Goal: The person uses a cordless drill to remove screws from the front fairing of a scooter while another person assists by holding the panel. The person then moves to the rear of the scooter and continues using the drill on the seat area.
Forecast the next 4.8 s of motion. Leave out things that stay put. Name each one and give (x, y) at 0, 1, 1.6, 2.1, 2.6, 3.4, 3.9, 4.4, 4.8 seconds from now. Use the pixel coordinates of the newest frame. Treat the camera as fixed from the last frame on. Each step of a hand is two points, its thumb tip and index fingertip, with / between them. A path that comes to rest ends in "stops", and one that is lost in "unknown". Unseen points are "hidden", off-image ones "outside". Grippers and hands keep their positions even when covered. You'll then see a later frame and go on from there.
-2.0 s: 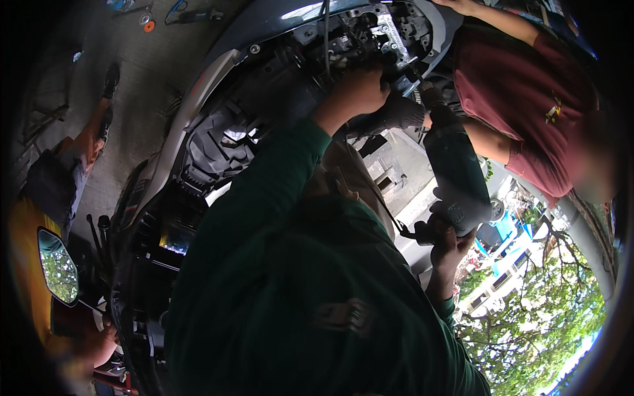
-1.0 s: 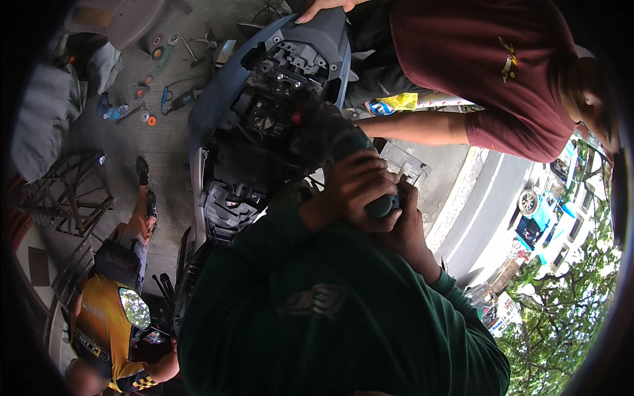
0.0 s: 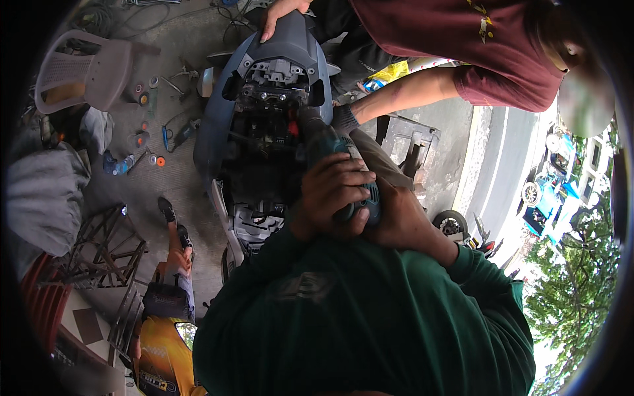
left hand: (364, 207)/(364, 190) (356, 204)/(361, 185) (360, 203)/(366, 186) (358, 208)/(365, 189) (358, 209)/(364, 193) (357, 212)/(363, 195) stops
right hand: (361, 217)/(371, 183) (367, 219)/(379, 185) (363, 222)/(377, 191) (364, 226)/(376, 190) (362, 229)/(373, 191) (360, 231)/(373, 192) stops

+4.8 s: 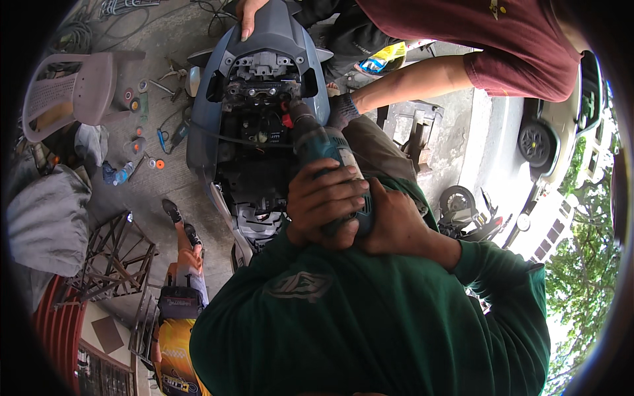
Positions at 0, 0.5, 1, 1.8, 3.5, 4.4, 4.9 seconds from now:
teal electric drill: (326, 156) (326, 156) (326, 159) (326, 160) (321, 165) stops
left hand: (351, 219)/(357, 200) (351, 219)/(358, 201) (351, 221)/(358, 202) (350, 224)/(357, 202) (342, 233)/(349, 209) stops
right hand: (359, 233)/(372, 190) (360, 234)/(374, 194) (358, 235)/(373, 196) (357, 237)/(373, 196) (351, 241)/(368, 203) (345, 243)/(368, 206) (346, 244)/(367, 205)

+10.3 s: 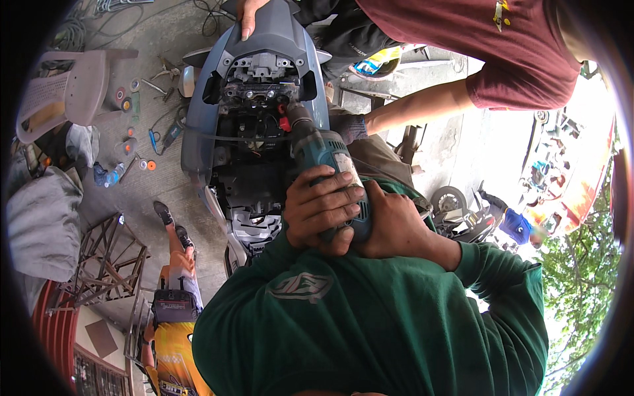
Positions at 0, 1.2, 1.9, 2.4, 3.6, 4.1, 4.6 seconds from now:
teal electric drill: (322, 160) (324, 154) (328, 165) (333, 198) (351, 214) (336, 211) (344, 209)
left hand: (347, 228)/(353, 206) (352, 214)/(357, 195) (350, 212)/(355, 195) (364, 245)/(367, 227) (297, 217)/(323, 189) (273, 192)/(295, 175) (293, 165)/(316, 166)
right hand: (355, 238)/(373, 198) (357, 231)/(371, 186) (349, 231)/(363, 164) (361, 258)/(367, 218) (382, 232)/(371, 202) (374, 233)/(366, 210) (368, 242)/(367, 214)

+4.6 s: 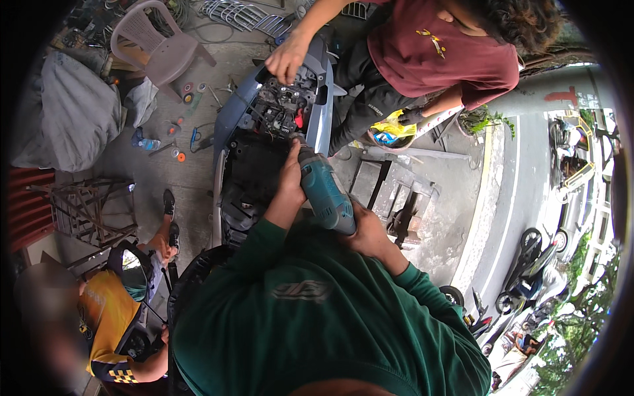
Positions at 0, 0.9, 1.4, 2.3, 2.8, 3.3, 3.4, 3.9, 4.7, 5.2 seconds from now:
teal electric drill: (324, 191) (314, 166) (315, 163) (310, 146) (313, 138) stops
left hand: (294, 138)/(311, 149) (290, 157)/(283, 153) (307, 143)/(310, 144) (313, 167)/(315, 153) (316, 156)/(321, 156) (314, 156)/(317, 154) (313, 156)/(314, 153) (309, 159)/(310, 151) (304, 160)/(303, 152) (306, 163)/(305, 154)
right hand: (339, 234)/(344, 205) (321, 214)/(329, 192) (314, 207)/(330, 187) (316, 196)/(336, 180) (315, 196)/(342, 181) (318, 198)/(342, 180) (318, 198)/(343, 181) (314, 201)/(340, 183) (308, 198)/(336, 180) (315, 199)/(341, 181)

